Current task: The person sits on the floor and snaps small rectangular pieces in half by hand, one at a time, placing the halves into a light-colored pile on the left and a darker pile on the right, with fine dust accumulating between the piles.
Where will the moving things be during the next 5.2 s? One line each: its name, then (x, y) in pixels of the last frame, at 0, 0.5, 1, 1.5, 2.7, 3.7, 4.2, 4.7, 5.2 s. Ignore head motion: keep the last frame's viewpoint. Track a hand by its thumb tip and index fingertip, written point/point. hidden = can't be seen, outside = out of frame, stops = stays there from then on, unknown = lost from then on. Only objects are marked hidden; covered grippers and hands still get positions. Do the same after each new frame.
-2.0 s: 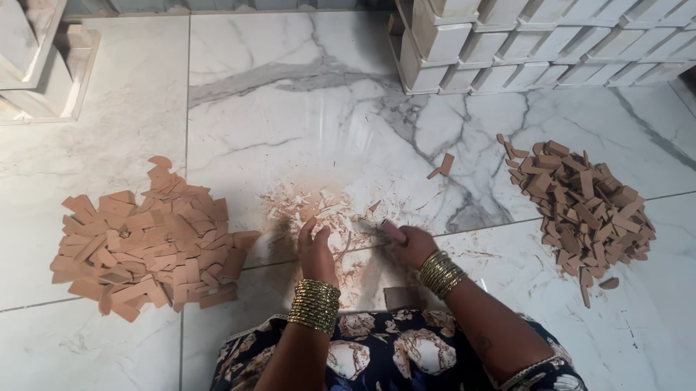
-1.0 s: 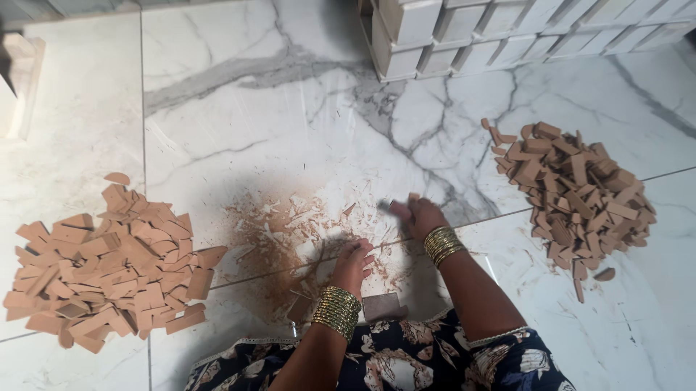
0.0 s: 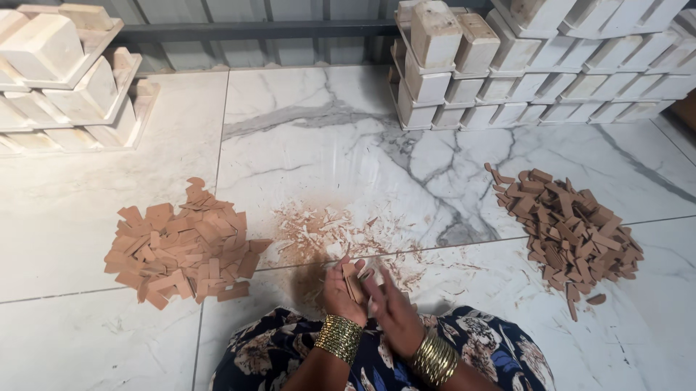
pink-handled scraping knife: (371, 282) (377, 285) (377, 293) (383, 296) (389, 292) (378, 308) (379, 302) (382, 302) (370, 316)
small rectangular terracotta piece: (353, 285) (368, 301) (354, 274) (370, 283) (380, 298) (362, 286) (363, 285) (367, 291) (358, 292)
left hand: (328, 271)/(348, 259) (343, 272)/(373, 268) (340, 269)/(356, 260) (373, 273)/(371, 261) (369, 277)/(386, 270) (345, 273)/(361, 261) (355, 267)/(364, 265) (360, 272)/(365, 267) (353, 272)/(357, 267)
right hand: (374, 303)/(377, 270) (377, 302)/(369, 276) (384, 311)/(379, 286) (385, 313)/(382, 284) (388, 300)/(384, 274) (384, 323)/(377, 295) (386, 316)/(379, 290) (389, 314)/(378, 289) (379, 324)/(371, 312)

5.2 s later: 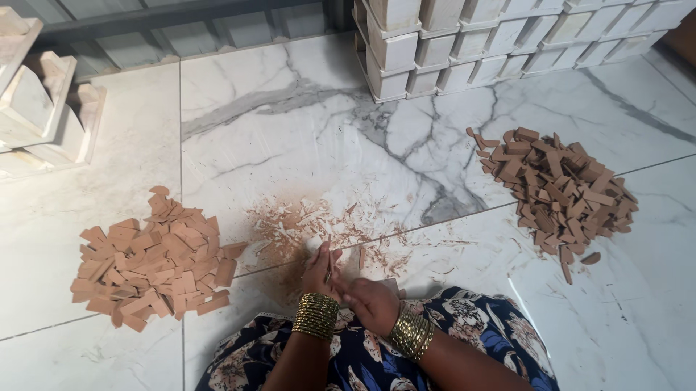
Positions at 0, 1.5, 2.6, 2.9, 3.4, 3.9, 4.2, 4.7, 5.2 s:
pink-handled scraping knife: (340, 289) (356, 253) (371, 251) (356, 256) (356, 271) (358, 259) (354, 271) (358, 257) (352, 254)
small rectangular terracotta piece: (331, 266) (350, 269) (365, 259) (344, 265) (336, 254) (341, 261) (344, 257) (344, 250) (341, 265)
left hand: (323, 248)/(329, 242) (316, 248)/(358, 242) (355, 256)/(365, 245) (322, 251)/(358, 246) (333, 254)/(346, 245) (345, 256)/(359, 260) (340, 259)/(352, 253) (344, 256)/(348, 240) (313, 255)/(338, 244)
right hand: (350, 295)/(342, 285) (361, 269)/(354, 248) (367, 254)/(364, 233) (360, 276)/(354, 247) (364, 287)/(350, 268) (364, 273)/(353, 253) (364, 282)/(350, 262) (364, 266)/(355, 247) (360, 273)/(354, 258)

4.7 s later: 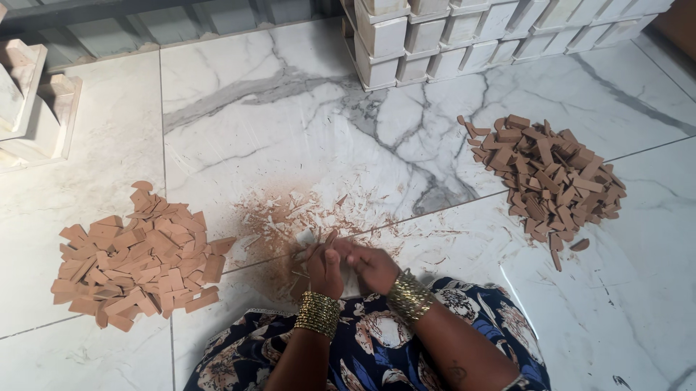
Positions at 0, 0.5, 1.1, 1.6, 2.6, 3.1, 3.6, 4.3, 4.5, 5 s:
pink-handled scraping knife: (344, 248) (337, 245) (325, 270) (352, 260) (346, 248) (328, 262) (340, 245) (339, 247) (325, 278) (339, 258)
small rectangular terracotta piece: (329, 241) (327, 255) (329, 251) (339, 256) (333, 250) (331, 241) (331, 254) (338, 266) (319, 257) (324, 258)
left hand: (329, 247)/(334, 230) (298, 247)/(324, 235) (299, 252)/(332, 241) (369, 275)/(325, 220) (335, 246)/(324, 231) (305, 242)/(338, 233) (320, 247)/(320, 235) (305, 241)/(345, 243) (283, 249)/(328, 242) (312, 242)/(331, 261)
right hand: (350, 256)/(340, 237) (345, 263)/(340, 249) (336, 275)/(324, 259) (363, 268)/(363, 270) (353, 263)/(343, 249) (341, 274)/(327, 253) (345, 259)/(338, 244) (347, 267)/(337, 244) (336, 292)/(321, 263) (349, 275)/(336, 253)

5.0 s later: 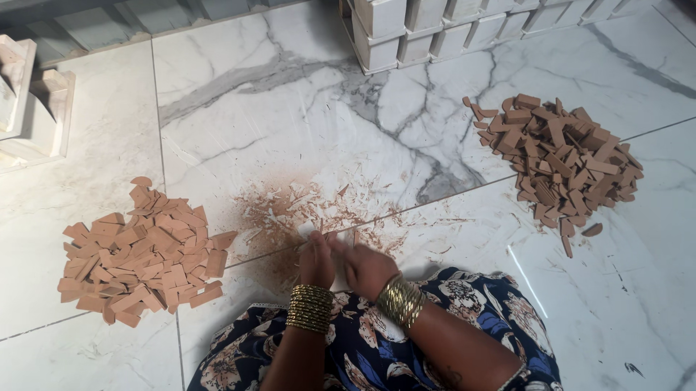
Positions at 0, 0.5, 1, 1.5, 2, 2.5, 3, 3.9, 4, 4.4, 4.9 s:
pink-handled scraping knife: (338, 247) (338, 245) (350, 226) (267, 236) (368, 221) (379, 239) (345, 264) (349, 245) (334, 265) (335, 264) (348, 245)
small rectangular terracotta piece: (324, 247) (328, 257) (302, 267) hidden hidden hidden hidden hidden hidden hidden hidden
narrow terracotta piece: (355, 237) (355, 237) (306, 243) (253, 250) (348, 239) (361, 255) (338, 257) stops
left hand: (311, 231)/(332, 249) (293, 238)/(338, 236) (284, 248)/(301, 244) (186, 249)/(200, 243) (338, 232)/(356, 222) (348, 244)/(367, 239) (312, 249)/(347, 239) (304, 245)/(347, 233) stops
right hand: (348, 263)/(335, 241) (343, 262)/(330, 242) (352, 234)/(363, 228) (262, 258)/(264, 254) (356, 235)/(355, 233) (367, 250)/(366, 248) (357, 277)/(335, 252) (354, 268)/(345, 245) (348, 277)/(331, 253) (347, 274)/(330, 252) (354, 264)/(342, 241)

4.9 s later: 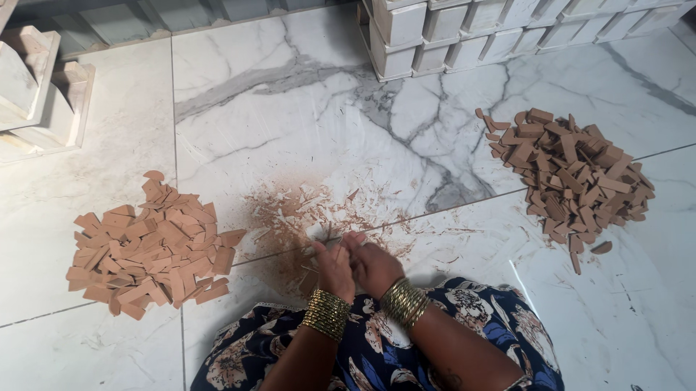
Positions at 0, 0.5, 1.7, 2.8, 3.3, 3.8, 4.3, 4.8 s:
pink-handled scraping knife: (351, 245) (345, 263) (355, 247) (343, 258) (348, 241) (348, 240) (345, 257) (344, 248)
narrow terracotta piece: (339, 254) (333, 248) (332, 234) (333, 250) (343, 254) (343, 254) (337, 250) (338, 245)
left hand: (307, 241)/(350, 232) (313, 239)/(350, 241) (323, 234)/(349, 234) (308, 243)/(356, 240) (309, 238)/(350, 228) (312, 237)/(347, 225) (320, 241)/(329, 225) (311, 240)/(326, 223)
right hand: (356, 264)/(346, 240) (356, 276)/(337, 252) (365, 260)/(356, 235) (348, 268)/(340, 243) (356, 260)/(353, 234) (354, 259)/(350, 232) (351, 265)/(344, 238) (351, 265)/(346, 240)

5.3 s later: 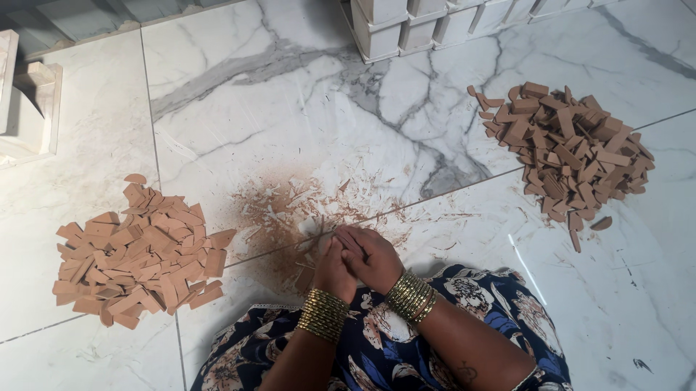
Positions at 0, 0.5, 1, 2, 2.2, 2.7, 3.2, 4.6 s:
pink-handled scraping knife: (346, 241) (349, 236) (330, 261) (330, 252) (325, 261) (333, 252) (341, 249) (348, 237)
narrow terracotta piece: (334, 244) (336, 245) (323, 250) (321, 248) (318, 247) (326, 241) (331, 243) (337, 239)
left hand: (333, 237)/(345, 230) (325, 237)/(335, 230) (301, 240)/(340, 232) (301, 236)/(329, 238) (301, 238)/(324, 241) (318, 234)/(344, 230) (334, 239)/(345, 231) (338, 234)/(348, 230)
right hand: (347, 253)/(343, 226) (349, 254)/(347, 242) (337, 269)/(325, 248) (339, 267)/(325, 244) (339, 270)/(326, 247) (343, 263)/(335, 255) (346, 261)/(338, 248) (357, 247)/(349, 227)

